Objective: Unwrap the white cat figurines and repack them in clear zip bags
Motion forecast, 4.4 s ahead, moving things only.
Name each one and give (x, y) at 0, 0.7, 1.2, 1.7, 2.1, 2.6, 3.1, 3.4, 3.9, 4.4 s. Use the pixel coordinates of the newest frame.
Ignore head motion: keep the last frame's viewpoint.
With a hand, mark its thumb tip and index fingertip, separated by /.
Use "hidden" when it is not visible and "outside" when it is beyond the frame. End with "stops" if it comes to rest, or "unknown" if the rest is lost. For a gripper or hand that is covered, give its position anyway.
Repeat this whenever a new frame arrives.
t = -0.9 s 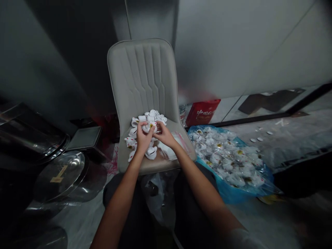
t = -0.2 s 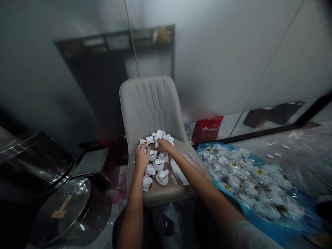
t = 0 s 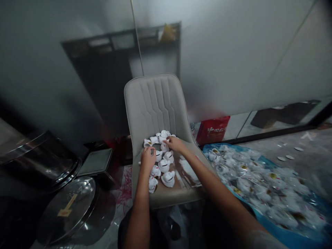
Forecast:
white cat figurine: (151, 151) (148, 154) (143, 146) (151, 157) hidden hidden hidden hidden hidden hidden
white cat figurine: (165, 146) (179, 145) (181, 142) (179, 140) (157, 145) (159, 148) (162, 150) stops
round white base plug: hidden hidden hidden hidden hidden (172, 145) (175, 139) (166, 146) (165, 148) (165, 150)
left hand: (154, 150)/(156, 150) (152, 155)/(151, 150) (137, 143)/(137, 145) (151, 152)/(149, 148) (165, 149)/(156, 139) (164, 152)/(158, 138) (165, 155)/(163, 143) (166, 156)/(160, 141) (167, 158)/(163, 142) (166, 158)/(164, 143)
right hand: (165, 141)/(167, 140) (178, 149)/(181, 144) (182, 143)/(183, 140) (184, 138)/(182, 136) (164, 144)/(161, 144) (172, 147)/(169, 146) (174, 140)/(173, 141) (168, 146)/(168, 146) (167, 149)/(167, 148) (168, 149)/(168, 149)

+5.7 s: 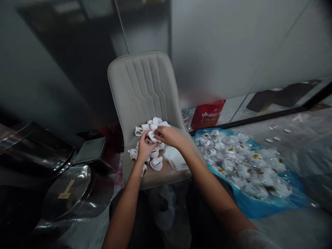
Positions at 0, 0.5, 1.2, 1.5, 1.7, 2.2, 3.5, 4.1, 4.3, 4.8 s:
white cat figurine: (151, 138) (150, 135) (148, 132) (147, 133) (151, 134) (134, 132) (139, 139) stops
white cat figurine: (139, 131) (139, 131) (139, 131) (139, 131) (139, 131) hidden (141, 132) (137, 121) (146, 145) (149, 144)
round white base plug: hidden hidden hidden hidden hidden (166, 130) (165, 135) (165, 129) (151, 136) (150, 143)
left hand: (159, 142)/(151, 130) (155, 139)/(148, 129) (147, 132)/(146, 131) (148, 132)/(144, 129) (154, 138)/(150, 129) (139, 135)/(131, 133) (144, 129)/(143, 130) (136, 121)/(133, 118) (139, 138)/(145, 138) (145, 139)/(151, 138)
right hand: (155, 136)/(154, 135) (152, 134)/(154, 133) (150, 143)/(148, 129) (151, 138)/(147, 129) (150, 139)/(151, 124) (166, 130)/(164, 127) (167, 135)/(168, 136) (163, 129)/(161, 130) (151, 136)/(149, 136) (152, 144)/(151, 143)

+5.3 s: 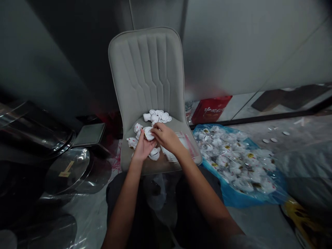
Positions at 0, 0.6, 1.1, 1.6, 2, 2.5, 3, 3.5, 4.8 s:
white cat figurine: (148, 133) (148, 134) (150, 135) (151, 135) (147, 134) (142, 131) (138, 117) (144, 119) hidden
left hand: (143, 130)/(150, 129) (142, 130)/(152, 128) (144, 130)/(154, 131) (146, 129)/(155, 132) (143, 130)/(149, 129) (149, 132)/(140, 130) (142, 121)/(138, 114) (147, 123)/(144, 116) (158, 120)/(158, 116)
right hand: (152, 133)/(150, 134) (151, 134)/(149, 134) (153, 136)/(151, 135) (154, 135)/(152, 134) (150, 134)/(148, 131) (151, 130)/(148, 130) (173, 131)/(172, 125) (172, 127)/(170, 120) (171, 124)/(170, 125)

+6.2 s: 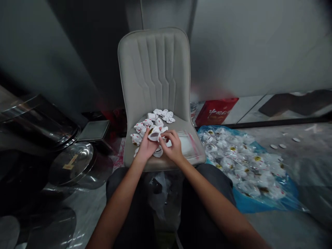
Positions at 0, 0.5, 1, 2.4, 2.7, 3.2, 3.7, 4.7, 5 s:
white cat figurine: (155, 133) (160, 134) (160, 133) (159, 131) (159, 132) (161, 128) (141, 113) hidden hidden
white cat figurine: (152, 115) (152, 115) (152, 115) (152, 115) (152, 115) (152, 115) (152, 115) (151, 115) (151, 108)
left hand: (149, 127)/(158, 126) (155, 128)/(161, 128) (155, 128)/(158, 127) (164, 133)/(157, 125) (165, 134)/(155, 127) (166, 132)/(156, 122) (142, 116)/(141, 109) (153, 116)/(153, 116) (152, 109)/(152, 105)
right hand: (161, 138)/(160, 137) (162, 138)/(161, 137) (162, 138)/(162, 139) (167, 132)/(164, 132) (166, 132)/(163, 132) (168, 128)/(165, 130) (172, 126)/(170, 120) (171, 127)/(169, 128) (170, 128)/(168, 126)

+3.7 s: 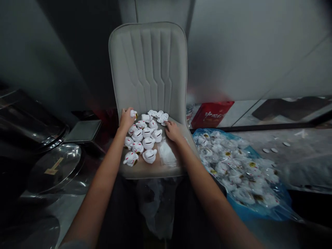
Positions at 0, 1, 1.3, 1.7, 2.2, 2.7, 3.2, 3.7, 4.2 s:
white cat figurine: (146, 118) (144, 117) (144, 109) (142, 119) (142, 127) (139, 124) (139, 123) (143, 125) (144, 124)
round white base plug: hidden (163, 126) (163, 124) (163, 124) (163, 124) (164, 124) (152, 125) (146, 124) (147, 124)
left hand: (135, 118)/(134, 110) (146, 117)/(147, 117) (146, 111)/(145, 106) (144, 125)/(140, 116) (140, 126)/(142, 124) (134, 124)/(144, 122) (137, 125)/(144, 126) (140, 125)/(148, 128) (140, 125)/(148, 129)
right hand: (166, 128)/(164, 122) (165, 129)/(164, 130) (165, 130)/(163, 129) (164, 131)/(163, 130) (164, 130)/(164, 130) (164, 125)/(164, 126) (144, 125)/(144, 125) (146, 125)/(147, 124) (146, 124)/(148, 123)

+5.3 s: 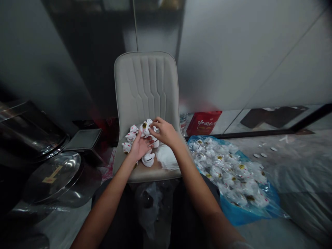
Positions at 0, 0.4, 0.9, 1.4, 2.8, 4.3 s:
right hand: (149, 129)/(149, 128) (149, 128)/(148, 128) (152, 128)/(149, 129) (152, 128)/(150, 130) (144, 135)/(144, 130) (149, 130)/(148, 131)

